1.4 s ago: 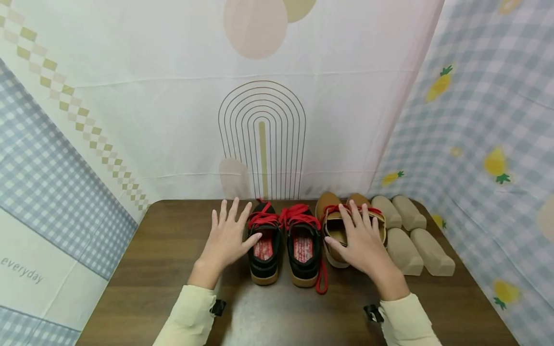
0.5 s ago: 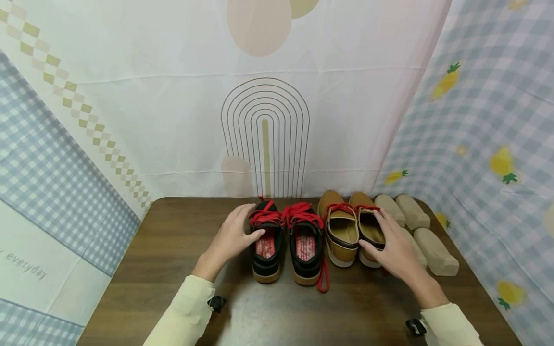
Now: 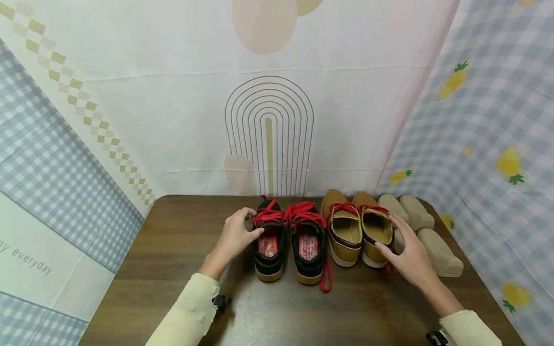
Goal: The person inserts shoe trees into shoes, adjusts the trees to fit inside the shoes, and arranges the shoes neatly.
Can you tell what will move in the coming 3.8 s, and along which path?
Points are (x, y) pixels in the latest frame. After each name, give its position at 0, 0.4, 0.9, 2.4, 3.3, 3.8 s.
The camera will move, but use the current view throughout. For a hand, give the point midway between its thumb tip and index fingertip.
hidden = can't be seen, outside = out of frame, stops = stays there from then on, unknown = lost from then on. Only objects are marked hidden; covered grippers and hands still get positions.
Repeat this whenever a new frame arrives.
beige shoe tree: (399, 240) (399, 240) (399, 240) (407, 250) stops
right hand: (385, 228) (393, 235) (404, 240) (418, 253) stops

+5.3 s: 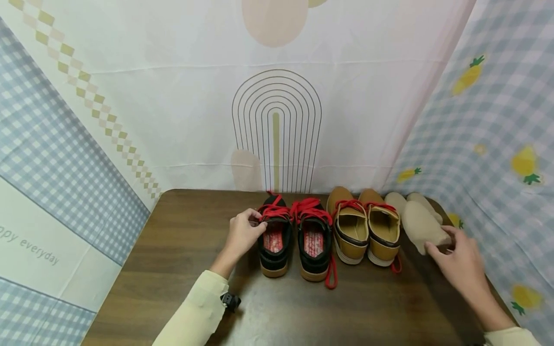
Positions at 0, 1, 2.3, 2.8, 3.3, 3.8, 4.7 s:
beige shoe tree: (423, 226) (396, 214) (344, 212) (332, 217) (316, 230) (303, 240) (288, 241)
right hand: (433, 234) (409, 219) (360, 215) (346, 220) (330, 231) (317, 240) (297, 241)

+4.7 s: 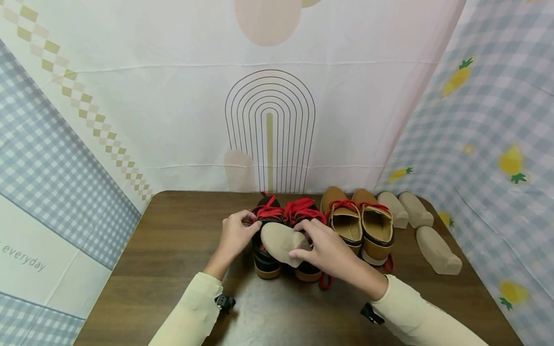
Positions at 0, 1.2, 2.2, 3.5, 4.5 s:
beige shoe tree: (283, 242) (274, 239) (271, 239) stops
right hand: (292, 242) (279, 238) (273, 238) (268, 230) (269, 228)

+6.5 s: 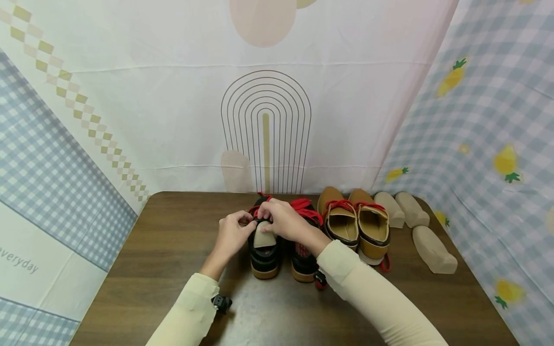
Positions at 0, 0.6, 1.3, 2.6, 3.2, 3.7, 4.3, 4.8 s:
left hand: (257, 221) (257, 221) (257, 221) (257, 221) (258, 221) (256, 216) (266, 215) (281, 218)
right hand: (263, 225) (263, 226) (263, 226) (262, 222) (271, 225) (292, 231) (330, 237) (359, 240)

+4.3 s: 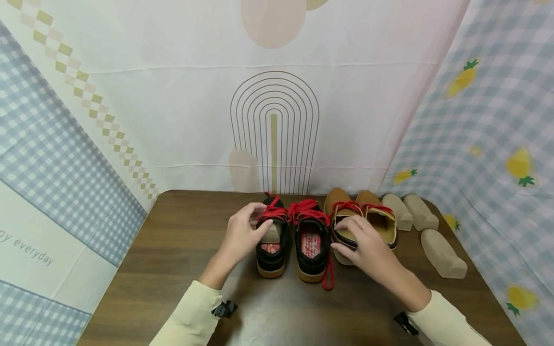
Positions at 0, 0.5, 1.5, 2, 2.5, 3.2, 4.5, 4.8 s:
left hand: (272, 214) (287, 218) (304, 218) stops
right hand: (336, 238) (365, 241) (413, 239) (426, 239) (446, 246) (459, 252) (453, 257) (447, 255)

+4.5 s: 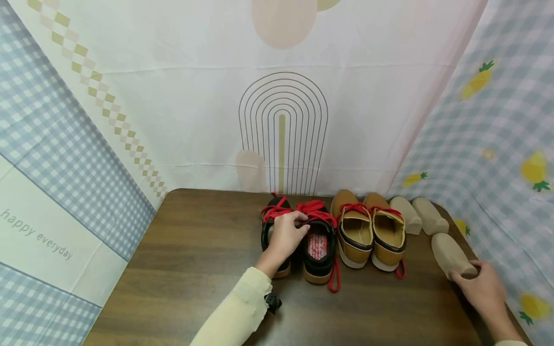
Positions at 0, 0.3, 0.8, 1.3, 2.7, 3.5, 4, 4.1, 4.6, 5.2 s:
beige shoe tree: (453, 257) (451, 255) (450, 255) (450, 256) (445, 235) (421, 227) (400, 225) (396, 225) (378, 222) (358, 235)
right hand: (463, 263) (457, 261) (454, 261) (456, 260) (450, 240) (427, 233) (406, 232) (402, 232) (385, 229) (366, 240)

